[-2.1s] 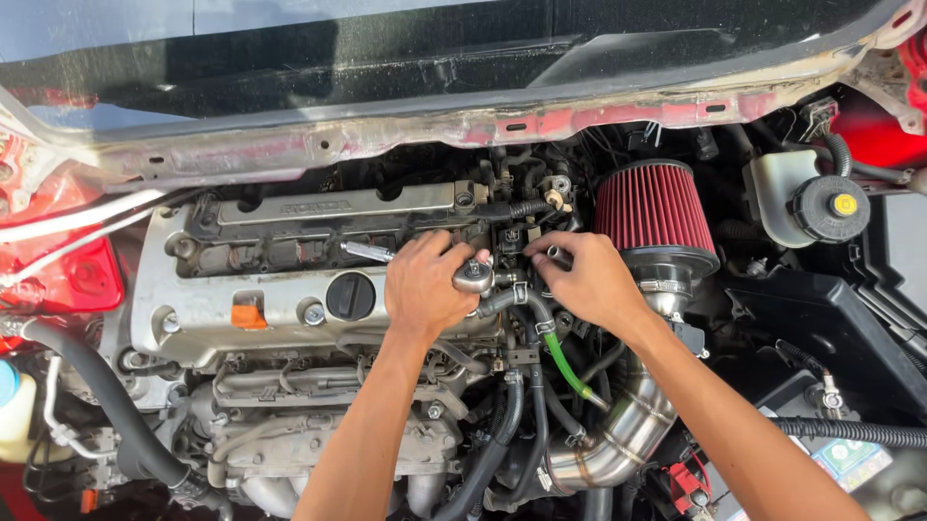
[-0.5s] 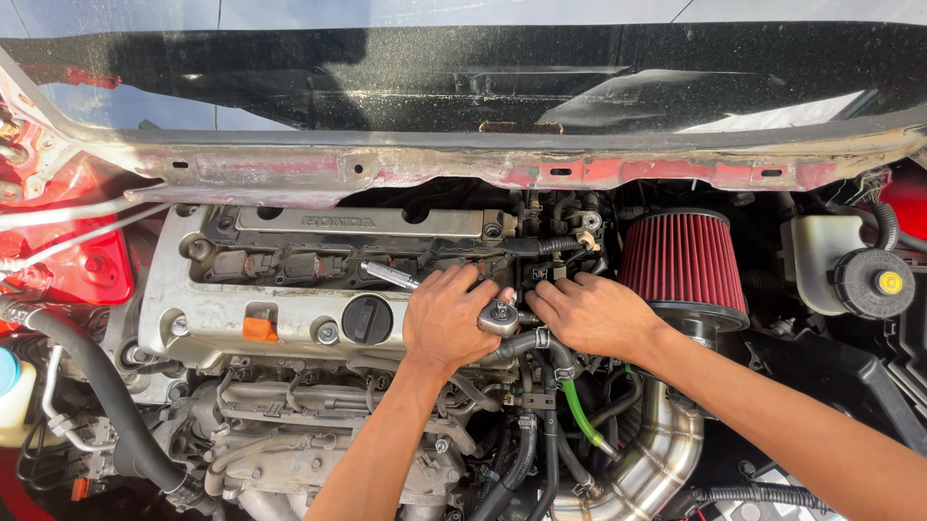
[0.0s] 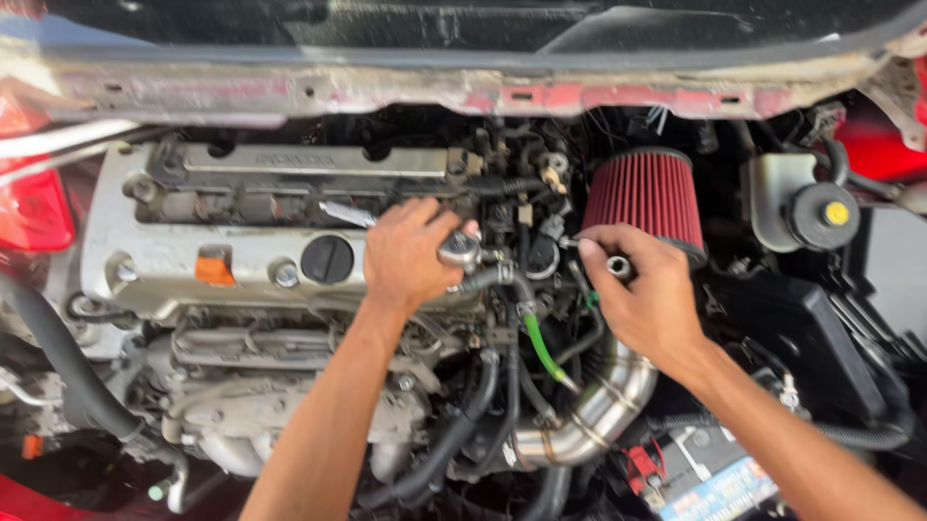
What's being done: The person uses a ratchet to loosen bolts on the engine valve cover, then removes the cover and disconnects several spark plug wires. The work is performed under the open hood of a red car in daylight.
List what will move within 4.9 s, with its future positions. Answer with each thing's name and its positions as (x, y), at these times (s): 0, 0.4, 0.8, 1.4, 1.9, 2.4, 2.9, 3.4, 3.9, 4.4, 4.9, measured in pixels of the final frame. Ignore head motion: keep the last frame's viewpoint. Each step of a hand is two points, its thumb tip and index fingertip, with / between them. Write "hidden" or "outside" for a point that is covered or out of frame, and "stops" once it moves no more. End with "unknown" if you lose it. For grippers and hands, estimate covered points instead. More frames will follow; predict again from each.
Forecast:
chrome ratchet wrench: (432, 240) (470, 272) outside outside outside outside outside hidden hidden hidden hidden
deep metal socket: (618, 266) outside outside outside outside outside hidden hidden hidden hidden hidden
short black breather hose with clamps: (503, 274) (503, 274) (503, 274) (503, 274) (503, 274) (503, 274) (503, 274) (503, 274) (511, 257) (519, 253) (587, 247)
left hand: (458, 254)/(453, 230) (528, 199)/(496, 195) outside outside outside outside outside outside (329, 480)/(321, 461) (326, 485)/(321, 465) (325, 487)/(321, 469)
right hand: (586, 256)/(587, 247) (642, 492)/(633, 485) outside outside outside outside outside outside (527, 282)/(555, 234) (509, 277)/(536, 233) (571, 251)/(603, 220)

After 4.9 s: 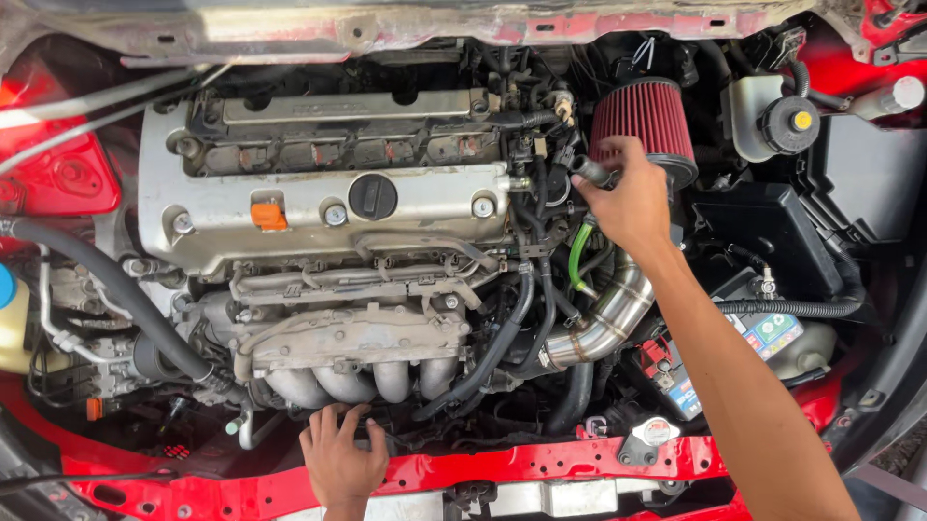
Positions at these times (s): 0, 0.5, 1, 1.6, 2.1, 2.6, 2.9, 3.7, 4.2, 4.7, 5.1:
short black breather hose with clamps: (594, 174) (550, 176) stops
left hand: (371, 420)/(365, 406) (363, 426)/(359, 409) (358, 433)/(353, 414) (373, 429)/(368, 413) (379, 429)/(373, 413) (383, 425)/(377, 413) (384, 424)/(378, 411) stops
right hand: (579, 180)/(605, 150) (516, 182)/(517, 117) (524, 177)/(511, 157) (495, 161)/(481, 141) (456, 160)/(448, 166) (457, 170)/(466, 169) (460, 171)/(466, 170) (464, 167)/(471, 170) (490, 165)/(484, 154) (482, 175)/(464, 138) (481, 152)/(475, 117)

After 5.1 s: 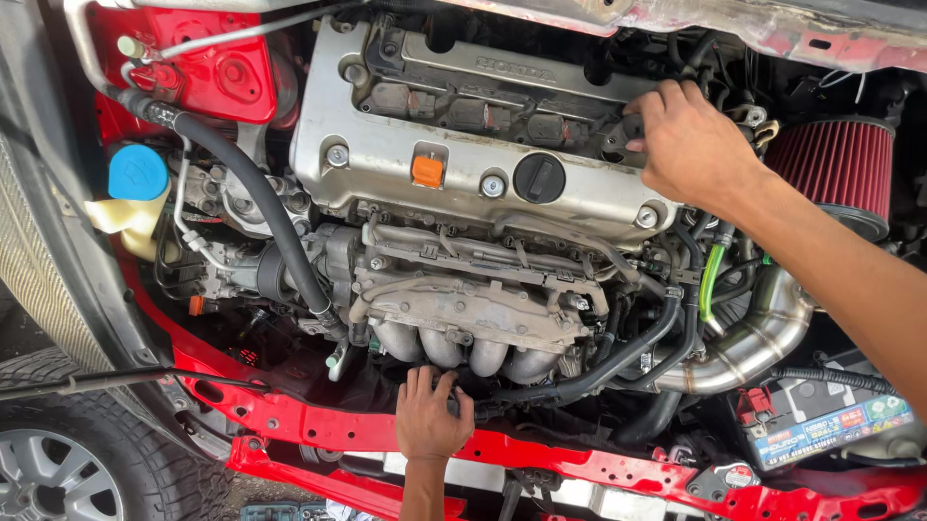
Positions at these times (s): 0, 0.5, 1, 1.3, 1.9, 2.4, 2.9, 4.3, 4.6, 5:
left hand: (459, 389)/(453, 373) (458, 388)/(452, 372) (455, 385)/(450, 371) (447, 382)/(443, 369) (433, 379)/(434, 366) (443, 383)/(441, 371) (450, 392)/(447, 377) (388, 172)/(389, 156) (386, 51)/(385, 42) (389, 50)/(393, 41)
right hand: (637, 147)/(645, 107) (680, 131)/(682, 128) (634, 275)/(641, 284) (734, 346)/(743, 347) (834, 285)/(828, 292) (742, 94)/(739, 83) unknown

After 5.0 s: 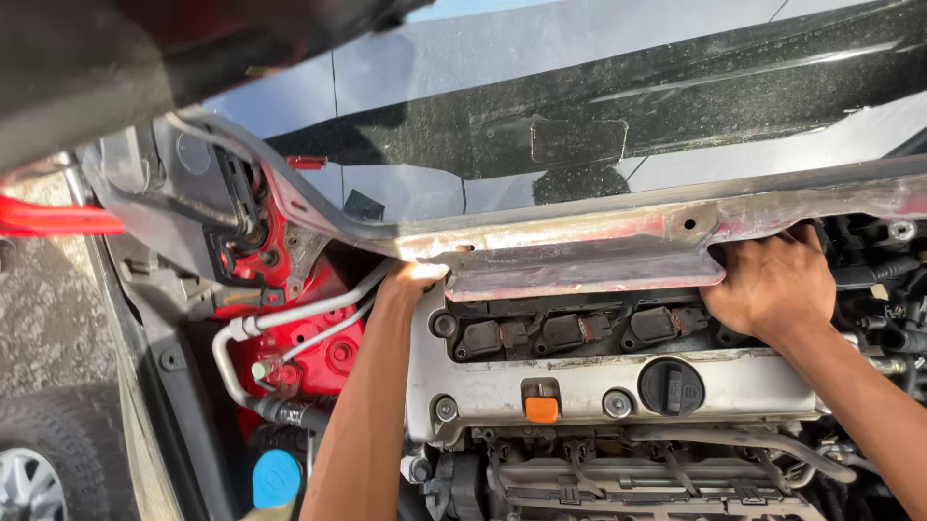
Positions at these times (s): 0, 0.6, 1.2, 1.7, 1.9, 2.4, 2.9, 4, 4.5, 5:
black wiring harness with ignition coils: (601, 301) (601, 301) (601, 301) (601, 301) (601, 301) (601, 301) (601, 301) (625, 298) stops
left hand: (456, 255)/(456, 244) (437, 262)/(441, 248) (440, 269)/(445, 250) (461, 322)/(454, 261) (454, 316)/(452, 270) (437, 310)/(468, 251) (446, 313)/(487, 265) (470, 301)/(490, 270) (470, 303)/(504, 267) (474, 304)/(502, 267)
right hand: (701, 261)/(734, 254) (687, 265)/(721, 240) (692, 255)/(719, 247) (685, 248)/(708, 221) (682, 247)/(702, 222) (681, 242)/(700, 220) (689, 236)/(702, 217) (519, 325)/(503, 305) (516, 320)/(522, 301) (612, 326)/(611, 303)

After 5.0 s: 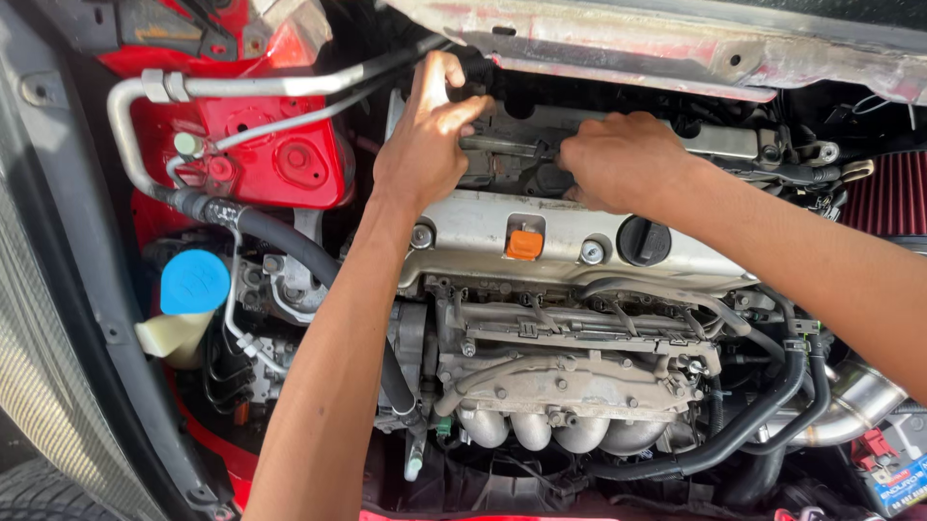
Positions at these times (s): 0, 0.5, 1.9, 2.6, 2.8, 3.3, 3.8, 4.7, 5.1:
black wiring harness with ignition coils: (616, 159) (618, 160) (577, 143) (595, 142) (594, 142) (589, 141) (590, 143) (590, 144) (597, 135)
left hand: (448, 149)/(493, 108) (448, 145)/(491, 107) (434, 136)/(482, 102) (432, 140)/(477, 111) (428, 135)/(476, 101) (428, 134)/(475, 98) (427, 133)/(473, 101) (426, 133)/(468, 105) (429, 136)/(469, 112)
right hand: (581, 198)/(583, 177) (585, 203)/(589, 190) (659, 221)/(661, 192) (691, 183)/(689, 158) (745, 202)/(732, 177) (726, 216)/(728, 187) (753, 211)/(759, 191) (733, 214)/(743, 191) (748, 208)/(776, 167)

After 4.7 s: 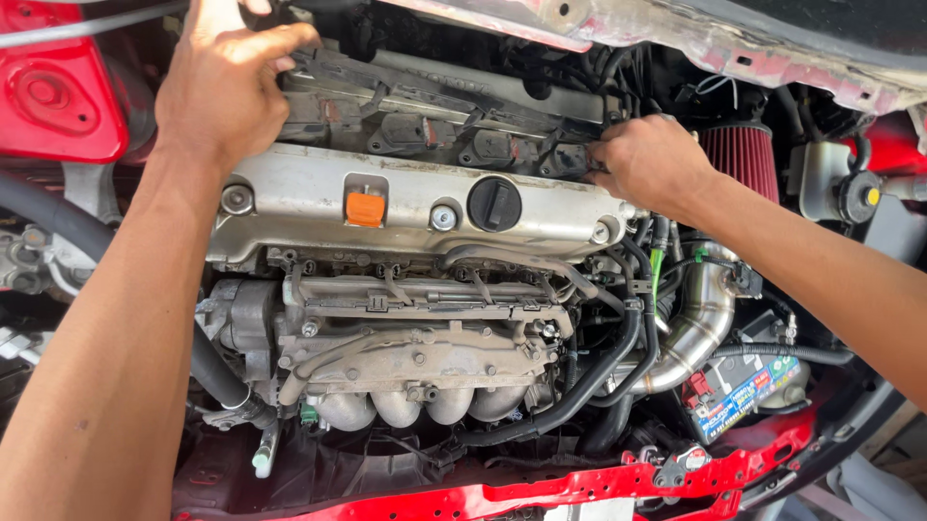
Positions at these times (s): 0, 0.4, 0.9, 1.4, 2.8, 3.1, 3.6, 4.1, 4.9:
black wiring harness with ignition coils: (449, 101) (453, 92) (453, 86) (446, 76) (455, 90) (455, 94) (468, 99) (445, 105) (452, 106)
left hand: (258, 76)/(306, 44) (262, 79)/(308, 53) (260, 62)/(310, 35) (261, 42)/(297, 18) (300, 68)/(320, 41) (302, 74)/(323, 50) (291, 79)/(310, 58) (272, 81)/(296, 63) (264, 77)/(301, 42)
right hand: (594, 182)/(603, 161) (604, 176)/(626, 137) (593, 167)/(594, 94) (592, 159)/(608, 95) (599, 169)/(556, 132) (606, 168)/(567, 123) (643, 145)/(638, 97) (685, 232)/(686, 220) (566, 179)/(593, 91)

